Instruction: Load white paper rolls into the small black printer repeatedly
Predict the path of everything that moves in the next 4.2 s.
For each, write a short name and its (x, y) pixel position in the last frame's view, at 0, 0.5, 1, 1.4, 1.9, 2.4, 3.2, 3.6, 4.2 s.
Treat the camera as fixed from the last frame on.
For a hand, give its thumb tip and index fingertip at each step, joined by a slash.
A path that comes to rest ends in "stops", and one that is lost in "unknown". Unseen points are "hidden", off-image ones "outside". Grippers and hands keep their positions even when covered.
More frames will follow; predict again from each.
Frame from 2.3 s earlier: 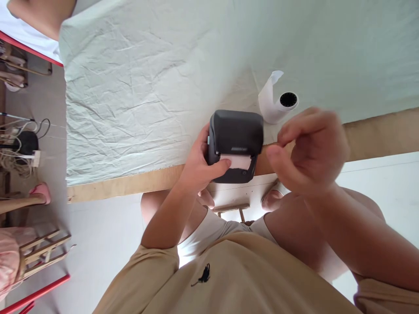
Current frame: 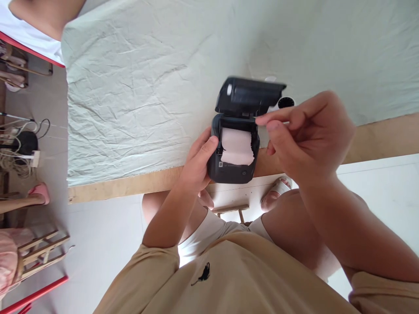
white paper roll with narrow core: (236, 143) (238, 150) (340, 93) (329, 92) stops
white paper roll with wide core: (285, 104) (285, 104) (285, 104) (285, 104) (279, 117) (280, 117) (240, 133) (233, 147) (237, 165)
left hand: (218, 128)/(227, 133) (223, 133)/(231, 136) (219, 130)/(229, 135) (220, 130)/(230, 133) (216, 131)/(227, 135) (218, 130)/(227, 136) (226, 135)/(231, 132) (236, 159)/(226, 130) (230, 155)/(222, 126)
right hand: (263, 121)/(286, 139) (247, 154)/(240, 144) (311, 99)/(314, 92) (295, 113)/(308, 80) (265, 130)/(266, 110) (271, 128)/(267, 98) (248, 135)/(238, 143) (253, 150)/(247, 150) (247, 150)/(246, 117)

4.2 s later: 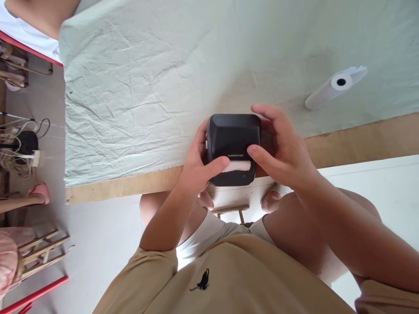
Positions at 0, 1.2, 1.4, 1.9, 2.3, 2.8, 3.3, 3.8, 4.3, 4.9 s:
white paper roll with wide core: (237, 165) (233, 142) (235, 136) (237, 141) (330, 91) (294, 110) (280, 116) (282, 108) stops
left hand: (230, 154)/(221, 124) (206, 122)/(225, 129) (210, 127)/(224, 125) (216, 130)/(227, 127) (212, 123)/(223, 129) (210, 124)/(223, 129) (208, 124)/(223, 126) (211, 124)/(223, 131) stops
right hand: (248, 149)/(246, 115) (261, 126)/(272, 118) (254, 126)/(255, 133) (246, 143)/(246, 146) (286, 120)/(281, 98) (271, 119)/(278, 109) (267, 126)/(268, 101) (282, 122)/(271, 95) (272, 120)/(267, 101) (269, 120)/(266, 100)

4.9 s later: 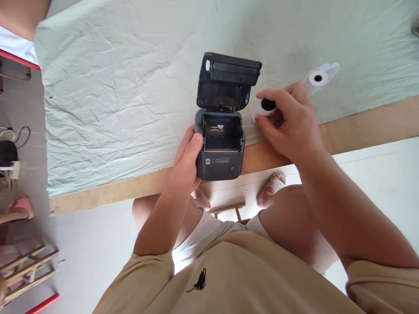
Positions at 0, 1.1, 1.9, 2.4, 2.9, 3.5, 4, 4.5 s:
white paper roll with narrow core: (314, 83) (303, 94) (271, 110) (233, 129) (223, 136) (224, 149) (222, 166) (220, 160)
left hand: (197, 125)/(210, 129) (197, 125)/(212, 130) (200, 127)/(212, 129) (208, 132)/(213, 127) (211, 134)/(216, 127) (226, 156)/(212, 120) (215, 146)/(216, 127) (188, 122)/(208, 128)
right hand: (255, 119)/(250, 98) (294, 112)/(297, 79) unknown

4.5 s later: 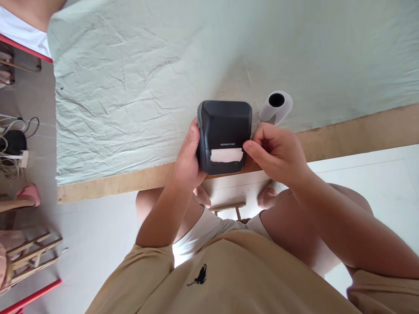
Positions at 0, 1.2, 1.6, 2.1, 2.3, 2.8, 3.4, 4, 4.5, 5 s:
white paper roll with narrow core: (227, 155) (232, 141) (275, 117) (328, 87) (333, 83) stops
white paper roll with wide core: (273, 107) (273, 107) (273, 107) (273, 107) (273, 107) (276, 111) (281, 110) (274, 109) (232, 132) (230, 140)
left hand: (197, 116)/(215, 124) (216, 125)/(227, 132) (211, 123)/(223, 130) (210, 123)/(222, 131) (209, 123)/(223, 130) (213, 124)/(220, 133) (214, 125)/(223, 130) (217, 126)/(224, 129) (219, 129)/(225, 129) (233, 155)/(217, 116)
right hand: (240, 144)/(263, 153) (239, 134)/(238, 137) unknown

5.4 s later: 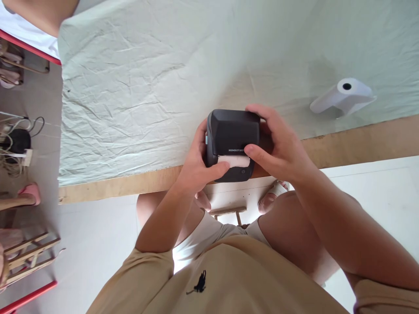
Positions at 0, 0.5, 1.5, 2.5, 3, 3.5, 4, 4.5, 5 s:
white paper roll with narrow core: (336, 95) (336, 95) (336, 95) (336, 95) (336, 95) (335, 95) (265, 129) (236, 142) (236, 162)
white paper roll with wide core: (234, 161) (232, 161) (235, 148) (299, 110) (288, 113) (288, 109) stops
left hand: (233, 157)/(219, 121) (225, 139)/(224, 128) (209, 122)/(224, 131) (221, 127)/(224, 133) (221, 127)/(227, 130) (222, 126)/(226, 131) (227, 131)/(227, 128) (233, 139)/(229, 129) (235, 155)/(223, 122)
right hand: (243, 147)/(238, 113) (241, 146)/(237, 117) (258, 133)/(265, 121) (270, 118)/(278, 109) (275, 121)/(279, 98) (301, 113)/(345, 69) (266, 136)/(273, 118) (240, 146)/(241, 155) (268, 136)/(267, 122)

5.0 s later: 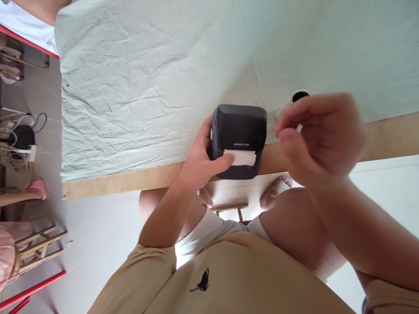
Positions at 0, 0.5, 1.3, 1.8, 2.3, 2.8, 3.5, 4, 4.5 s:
white paper roll with narrow core: (240, 158) (236, 161) (233, 160) (240, 140) (289, 114) (357, 79) stops
white paper roll with wide core: (298, 99) (298, 99) (298, 99) (298, 99) (298, 99) (298, 99) (294, 106) stops
left hand: (238, 151)/(226, 117) (233, 137)/(229, 120) (204, 110)/(225, 129) (228, 126)/(235, 129) (224, 124)/(230, 129) (223, 124)/(230, 130) (222, 125)/(226, 132) stops
right hand: (274, 130)/(274, 115) (246, 144)/(251, 107) (245, 154)/(255, 115) (249, 129)/(243, 129) unknown

